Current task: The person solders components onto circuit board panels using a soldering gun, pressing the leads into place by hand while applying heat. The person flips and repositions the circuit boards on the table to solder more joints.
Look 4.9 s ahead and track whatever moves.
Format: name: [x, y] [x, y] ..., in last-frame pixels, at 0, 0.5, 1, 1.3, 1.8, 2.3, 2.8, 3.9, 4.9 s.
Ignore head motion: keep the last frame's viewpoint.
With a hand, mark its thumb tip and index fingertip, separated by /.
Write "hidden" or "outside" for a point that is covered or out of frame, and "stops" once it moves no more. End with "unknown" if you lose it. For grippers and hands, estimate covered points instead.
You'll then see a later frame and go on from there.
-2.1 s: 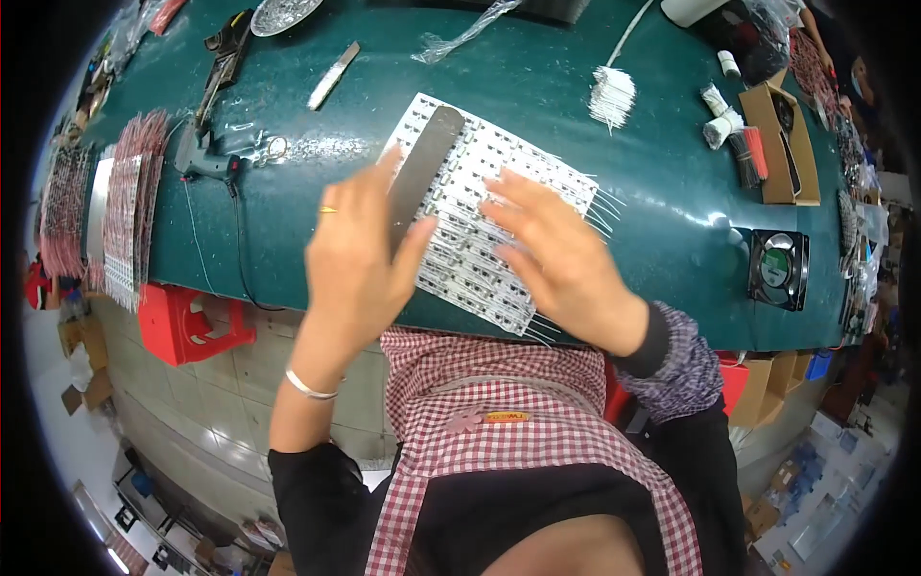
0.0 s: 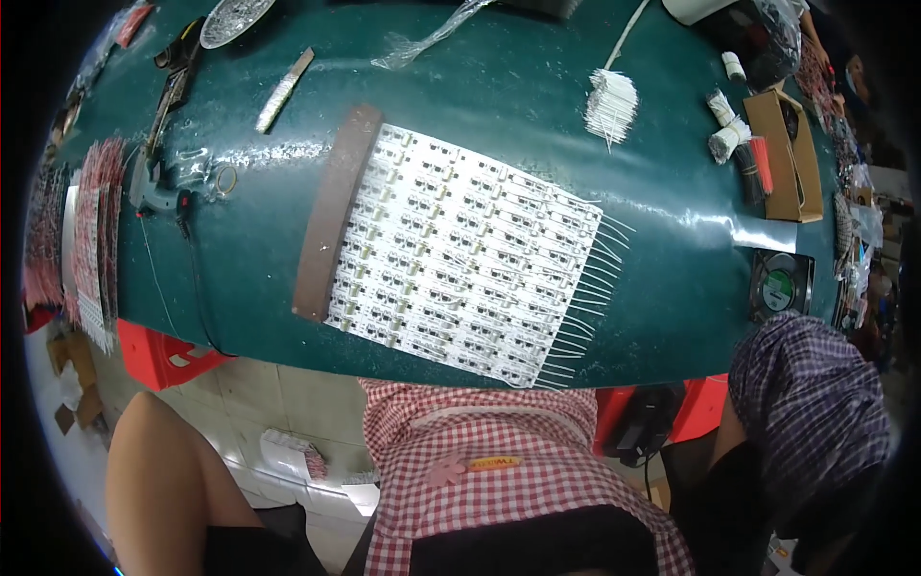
green soldering gun: [153, 187] [153, 187] [153, 187] [153, 187] [153, 187] [146, 176] [114, 321] [365, 252] [346, 254]

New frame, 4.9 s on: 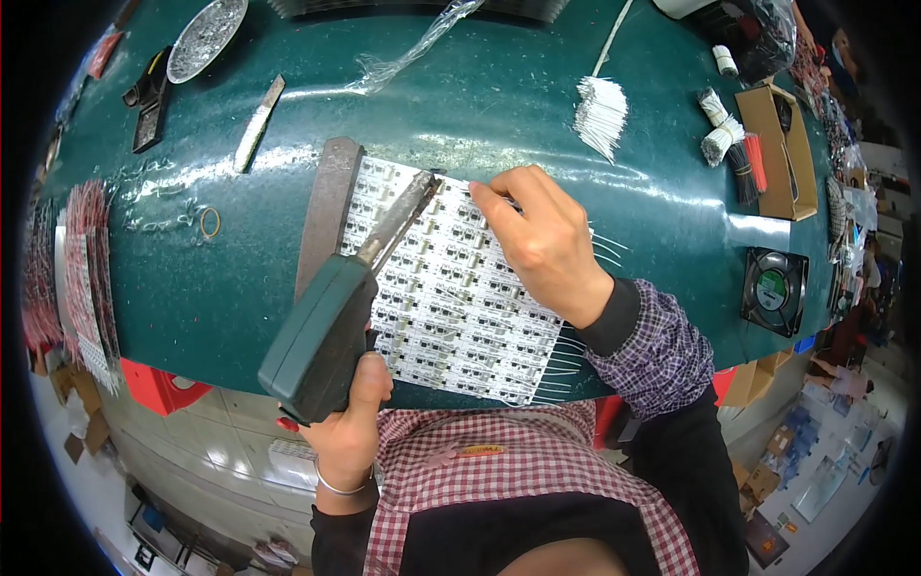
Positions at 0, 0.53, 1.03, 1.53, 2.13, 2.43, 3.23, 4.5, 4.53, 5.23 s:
green soldering gun: [335, 314] [364, 303] [341, 321] [339, 321] [356, 319] [362, 316] [337, 331] [354, 337] stops
left hand: [370, 356]/[343, 317] [382, 343]/[359, 319] [379, 353]/[348, 323] [372, 357]/[345, 330] [383, 355]/[361, 332] [397, 351]/[378, 335] [370, 364]/[345, 339] [388, 365]/[368, 352] [389, 364]/[369, 352] [380, 369]/[359, 346]
right hand: [500, 209]/[479, 188] [497, 210]/[478, 187] [499, 214]/[487, 188] [497, 222]/[481, 200] [499, 216]/[474, 197] [498, 219]/[471, 198] [523, 227]/[498, 204] [492, 231]/[472, 209] [492, 232]/[474, 210] [491, 236]/[466, 216]

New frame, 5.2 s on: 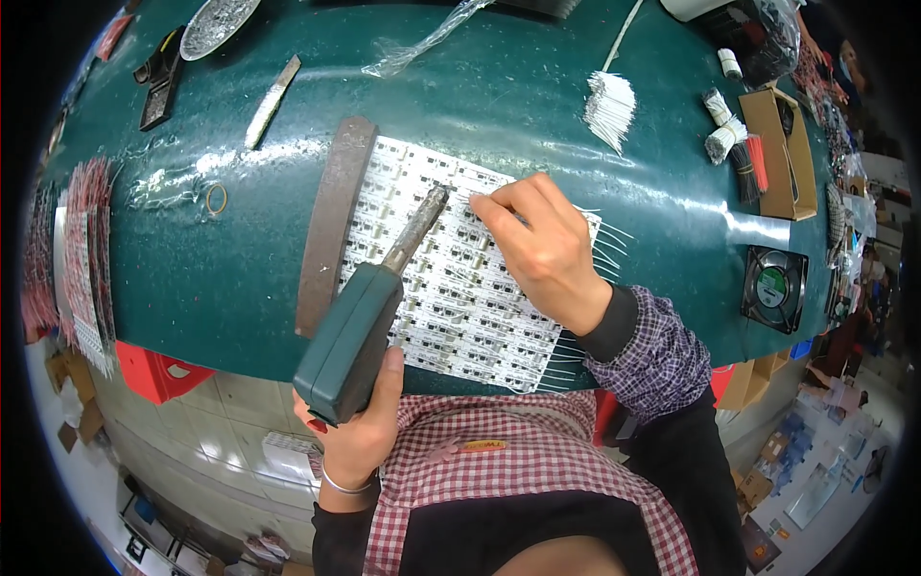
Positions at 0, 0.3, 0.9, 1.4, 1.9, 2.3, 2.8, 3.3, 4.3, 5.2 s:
green soldering gun: [361, 317] [371, 315] [363, 317] [352, 320] [368, 323] [369, 323] [347, 333] [360, 331] [356, 334] [372, 336]
left hand: [383, 353]/[363, 328] [400, 352]/[382, 340] [395, 356]/[377, 344] [375, 356]/[355, 332] [397, 360]/[380, 348] [399, 366]/[381, 352] [375, 367]/[353, 342] [384, 365]/[363, 342] [380, 368]/[358, 342] [397, 372]/[382, 360]
right hand: [500, 221]/[477, 199] [500, 220]/[477, 198] [502, 221]/[480, 199] [520, 241]/[505, 213] [497, 226]/[477, 207] [497, 224]/[479, 207] [525, 249]/[510, 222] [496, 230]/[474, 214] [511, 236]/[486, 220] [500, 241]/[470, 225]

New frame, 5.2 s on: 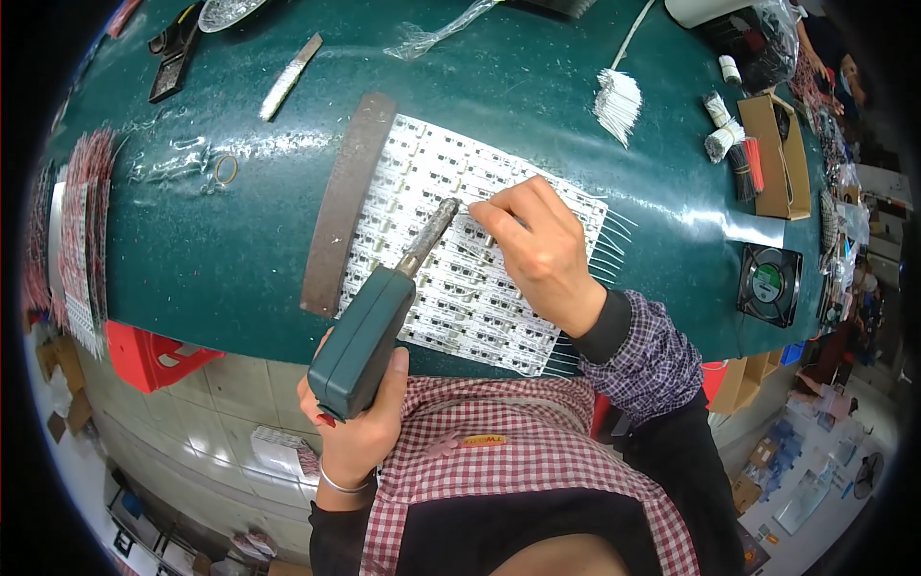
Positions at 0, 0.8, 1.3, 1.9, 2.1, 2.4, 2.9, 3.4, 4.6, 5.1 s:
green soldering gun: [374, 318] [353, 329] [364, 326] [371, 324] [358, 332] [349, 332] [364, 331] [373, 329] [374, 336] [129, 464]
left hand: [399, 357]/[383, 343] [376, 364]/[356, 335] [394, 362]/[377, 352] [398, 362]/[382, 351] [391, 367]/[374, 354] [374, 367]/[355, 343] [394, 367]/[377, 357] [398, 369]/[382, 355] [400, 372]/[384, 360] [168, 431]/[143, 418]
right hand: [506, 227]/[479, 208] [515, 235]/[505, 218] [491, 225]/[481, 216] [488, 221]/[482, 213] [499, 232]/[484, 215] [526, 248]/[513, 228] [488, 230]/[480, 225] [488, 228]/[480, 223] [485, 235]/[477, 230] [492, 235]/[483, 228]

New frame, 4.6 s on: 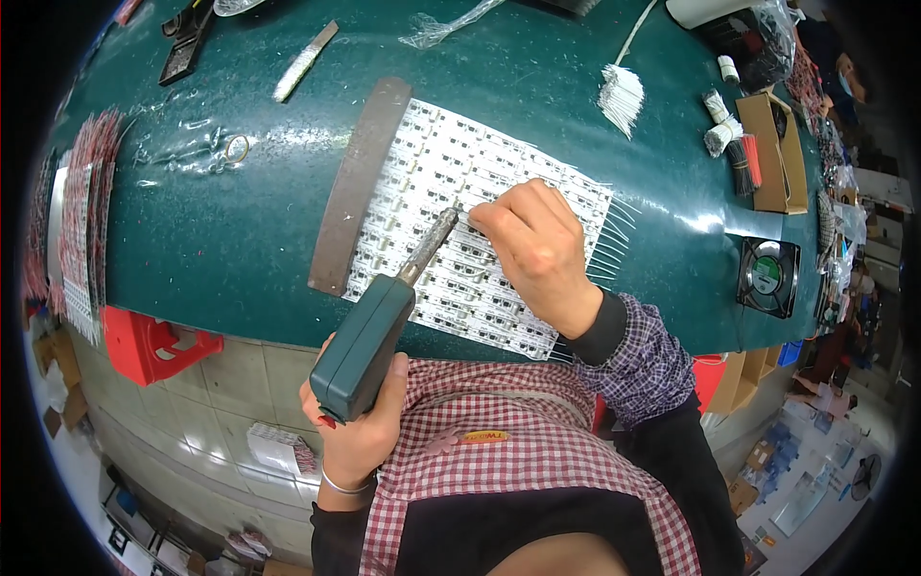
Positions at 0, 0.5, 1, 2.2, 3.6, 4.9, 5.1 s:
green soldering gun: [374, 324] [113, 451] hidden hidden [335, 225] [311, 237] [317, 236]
left hand: [401, 361]/[384, 349] [156, 417]/[130, 403] unknown
right hand: [489, 223]/[482, 217] [496, 223]/[488, 215] [510, 205]/[512, 198] [564, 112]/[570, 100] [483, 156]/[463, 131] [510, 166]/[495, 139] [487, 160]/[472, 135]

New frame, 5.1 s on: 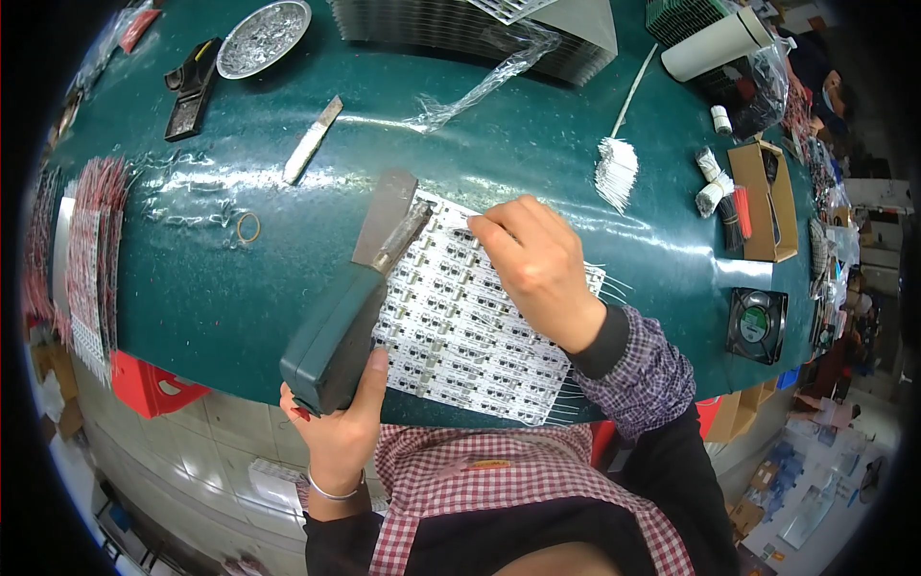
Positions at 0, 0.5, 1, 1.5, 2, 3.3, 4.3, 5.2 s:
green soldering gun: [345, 315] [362, 311] [368, 310] [351, 316] [365, 309] [363, 320] [338, 331] [362, 329]
left hand: [370, 357]/[348, 329] [382, 352]/[368, 335] [391, 352]/[379, 343] [376, 353]/[360, 338] [385, 349]/[371, 339] [382, 359]/[368, 343] [365, 371]/[343, 345] [390, 369]/[376, 362]
right hand: [495, 245]/[482, 225] [488, 238]/[471, 223] [486, 239]/[471, 222] [486, 240]/[471, 224] [487, 239]/[469, 222] [485, 251]/[471, 234] [492, 273]/[478, 250] [479, 255]/[463, 240]

